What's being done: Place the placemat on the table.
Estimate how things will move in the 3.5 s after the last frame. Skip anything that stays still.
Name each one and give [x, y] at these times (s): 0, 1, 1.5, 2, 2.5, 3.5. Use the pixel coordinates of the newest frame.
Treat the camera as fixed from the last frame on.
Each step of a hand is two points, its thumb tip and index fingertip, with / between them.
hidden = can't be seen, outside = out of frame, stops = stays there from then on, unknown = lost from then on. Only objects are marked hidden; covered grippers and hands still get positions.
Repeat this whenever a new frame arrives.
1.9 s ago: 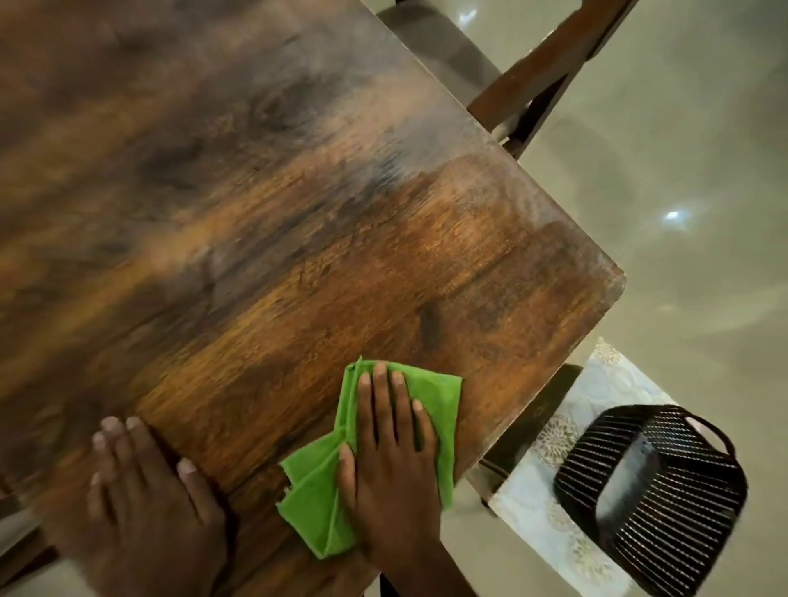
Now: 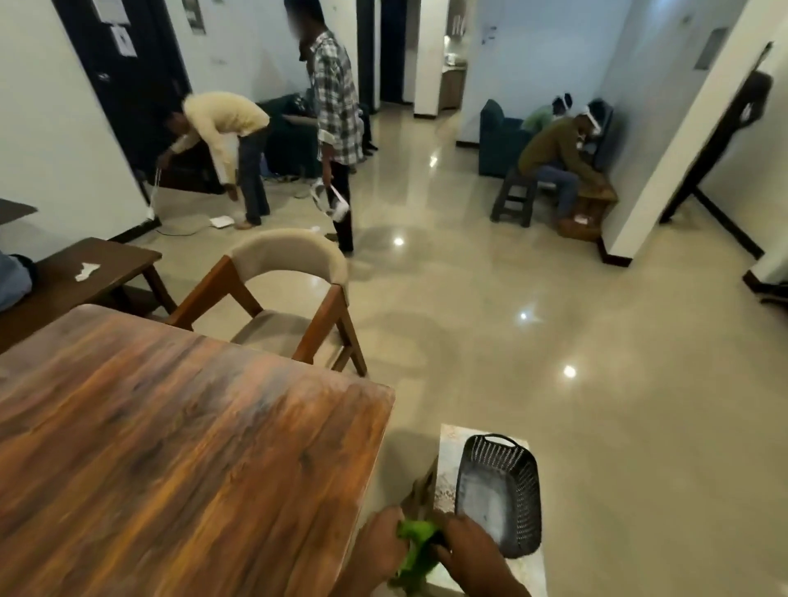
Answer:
green cleaning rag: hidden [512, 524] [493, 493] stops
black plastic basket: [497, 495] [497, 495] [497, 495] [499, 488] [498, 492] [568, 543]

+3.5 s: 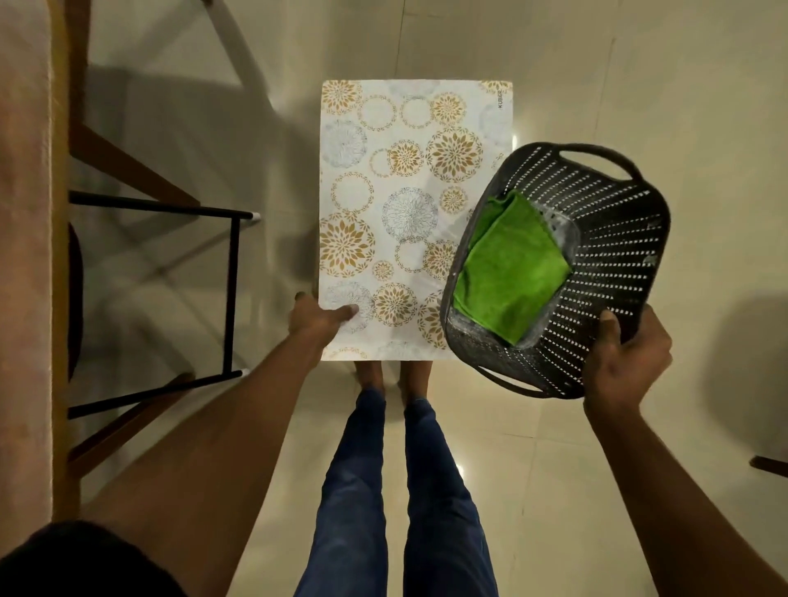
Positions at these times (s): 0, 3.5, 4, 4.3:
white floral placemat: [414, 222] hidden outside outside

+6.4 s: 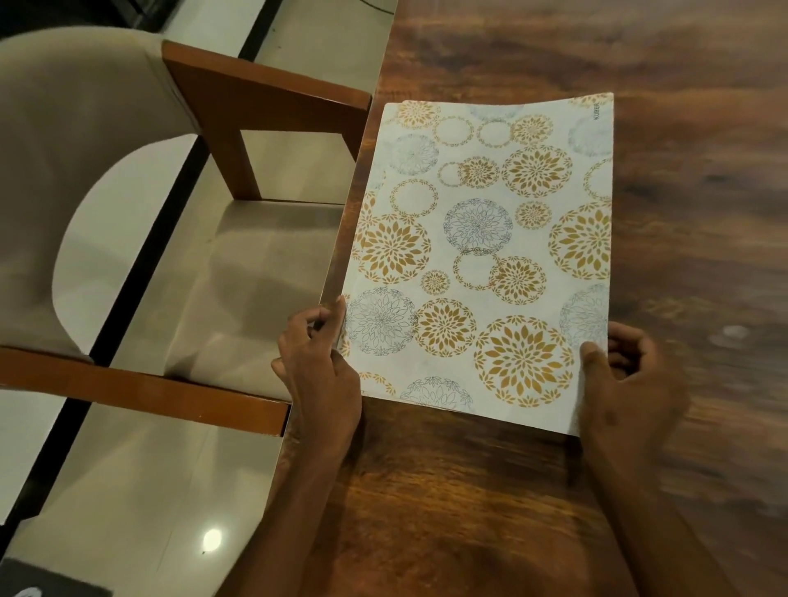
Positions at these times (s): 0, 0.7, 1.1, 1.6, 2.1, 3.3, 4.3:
white floral placemat: [478, 250] [491, 237] [722, 209] outside outside outside outside
left hand: [330, 347]/[336, 300] [333, 331]/[323, 287] [522, 252]/[526, 211] [666, 303]/[678, 262] [671, 312]/[668, 268] [547, 312]/[525, 249] [548, 308]/[524, 245]
right hand: [592, 339]/[602, 325] [619, 334]/[628, 313] outside outside outside outside outside

